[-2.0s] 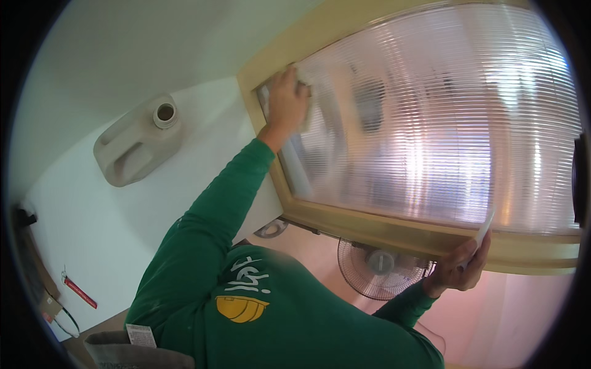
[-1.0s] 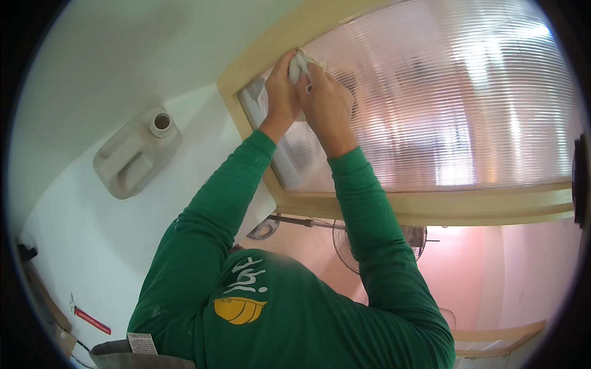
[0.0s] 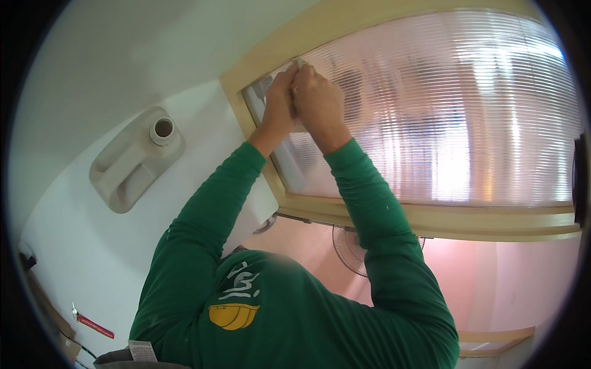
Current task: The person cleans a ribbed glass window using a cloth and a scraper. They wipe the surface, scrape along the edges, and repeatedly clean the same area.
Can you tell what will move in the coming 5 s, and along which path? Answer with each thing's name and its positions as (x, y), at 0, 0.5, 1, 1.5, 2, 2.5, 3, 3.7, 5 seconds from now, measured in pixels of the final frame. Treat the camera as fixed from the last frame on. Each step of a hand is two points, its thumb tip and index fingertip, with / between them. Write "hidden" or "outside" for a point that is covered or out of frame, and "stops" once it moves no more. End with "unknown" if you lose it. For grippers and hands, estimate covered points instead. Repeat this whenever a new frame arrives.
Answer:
off-white cloth rag: (297, 125) (281, 133) (266, 140) (266, 138) (267, 139) (264, 139) (261, 139) (264, 135) (246, 115)
thin white scraper: (298, 66) (275, 76) (257, 85) hidden hidden hidden hidden hidden (431, 219)
left hand: (307, 83)/(305, 67) (289, 97)/(283, 79) (274, 108)/(261, 87) (275, 106)/(265, 85) (277, 105)/(267, 85) (271, 108)/(261, 94) (263, 113)/(255, 98) (268, 109)/(258, 93) (239, 98)/(233, 88)
right hand: (300, 82)/(307, 79) (279, 93)/(283, 88) (258, 106)/(263, 94) (255, 102)/(260, 94) (256, 103)/(259, 99) (246, 106)/(249, 102) (244, 106)/(246, 101) (248, 101)/(250, 95) (427, 222)/(440, 214)

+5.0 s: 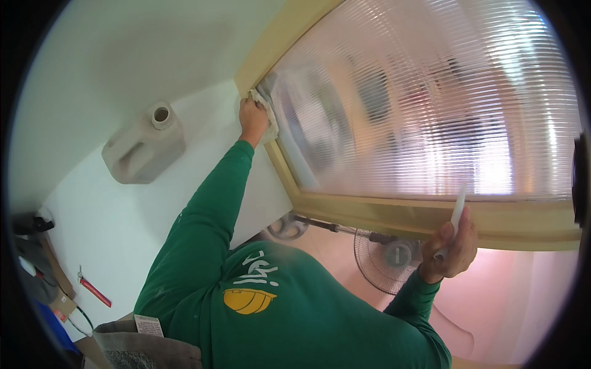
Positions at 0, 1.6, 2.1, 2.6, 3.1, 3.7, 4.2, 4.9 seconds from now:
off-white cloth rag: (268, 118) (259, 244) (322, 299) (316, 316) (310, 319) (306, 315) (327, 326) outside
thin white scraper: (455, 220) (296, 267) (251, 364) outside hidden hidden (292, 367) outside
paint-stained wooden box stool: hidden (293, 344) (293, 344) (293, 344) (296, 348) (298, 347) (310, 356) (318, 363)
left hand: (260, 101)/(255, 92) (272, 242)/(271, 240) (338, 297)/(330, 301) (326, 318)/(320, 316) (320, 320)/(315, 316) (315, 315)/(312, 309) (331, 329)/(332, 320) outside
right hand: (449, 223)/(466, 212) (292, 276)/(294, 265) (251, 363)/(247, 361) outside outside/(286, 368) (285, 368)/(280, 364) outside/(287, 367) outside

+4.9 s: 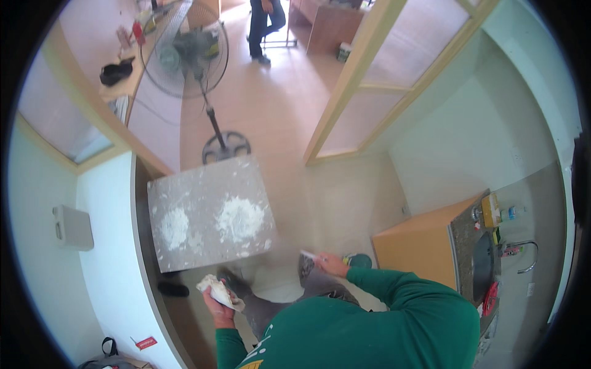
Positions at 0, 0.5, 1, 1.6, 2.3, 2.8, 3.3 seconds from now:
off-white cloth rag: (221, 292) (225, 269) (223, 263) (128, 199) (183, 101) (176, 132) (108, 197)
thin white scraper: (311, 256) (314, 266) (290, 238) (174, 71) (106, 32) (70, 91) outside
left hand: (208, 287)/(218, 280) (208, 262)/(218, 249) (205, 255)/(215, 245) (95, 183)/(105, 171) (165, 104)/(177, 95) (160, 138)/(170, 127) (101, 209)/(111, 189)
right hand: (314, 260)/(316, 264) (316, 270)/(320, 270) (296, 240)/(300, 242) (178, 72)/(178, 80) (88, 46)/(89, 48) (74, 86)/(67, 90) outside/(108, 6)

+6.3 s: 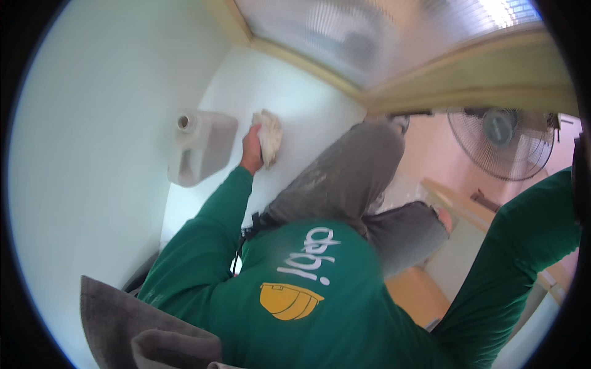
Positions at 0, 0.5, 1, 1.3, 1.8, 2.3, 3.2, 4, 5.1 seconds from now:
off-white cloth rag: (269, 137) (264, 135) outside outside outside (265, 28) (270, 129) stops
left hand: (257, 124)/(268, 123) (254, 117)/(268, 116) (234, 5)/outside outside outside (252, 26)/(246, 15) (262, 124)/(264, 121) stops

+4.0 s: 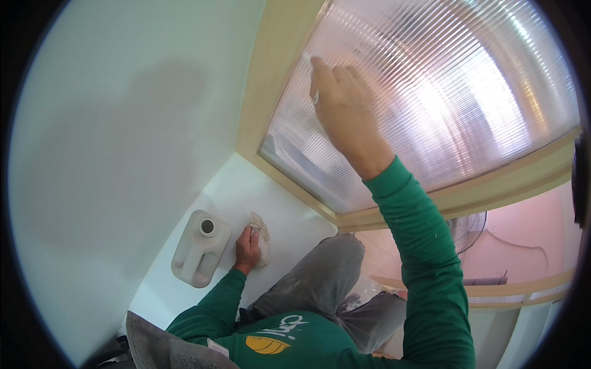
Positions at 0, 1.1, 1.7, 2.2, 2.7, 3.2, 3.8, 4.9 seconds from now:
off-white cloth rag: (260, 237) (261, 237) (261, 237) (262, 237) (261, 234) (255, 237) (263, 132) outside
thin white scraper: (310, 61) (310, 54) (312, 51) (304, 69) (304, 81) (358, 192) (385, 264) (397, 271)
left hand: (255, 233)/(255, 230) (256, 232)/(256, 229) (256, 232)/(256, 228) (256, 230)/(256, 227) (256, 229)/(255, 226) (255, 227)/(255, 222) (263, 136)/(252, 120) outside
right hand: (319, 89)/(315, 67) (323, 78)/(322, 72) (325, 80)/(316, 58) (322, 92)/(313, 69) (321, 102)/(313, 80) (312, 98)/(318, 99) (384, 267)/(383, 258) (399, 277)/(396, 269)

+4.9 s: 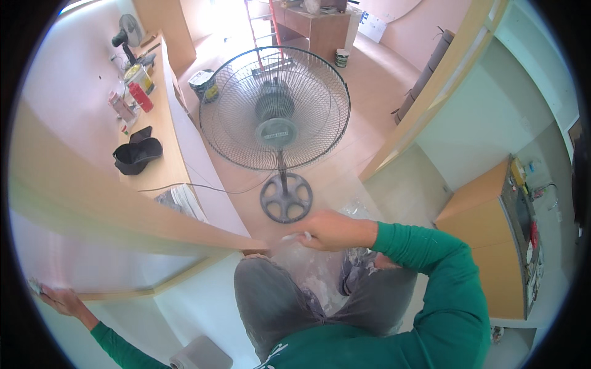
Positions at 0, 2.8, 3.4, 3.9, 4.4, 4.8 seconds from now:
off-white cloth rag: hidden hidden (72, 290) (71, 289) (89, 290) hidden
thin white scraper: (294, 237) (312, 205) (330, 198) (328, 195) stops
right hand: (300, 240)/(290, 235) (314, 212)/(321, 210) (328, 206)/(327, 205) (328, 202)/(329, 202) (331, 203)/(335, 204) (326, 201)/(332, 205)

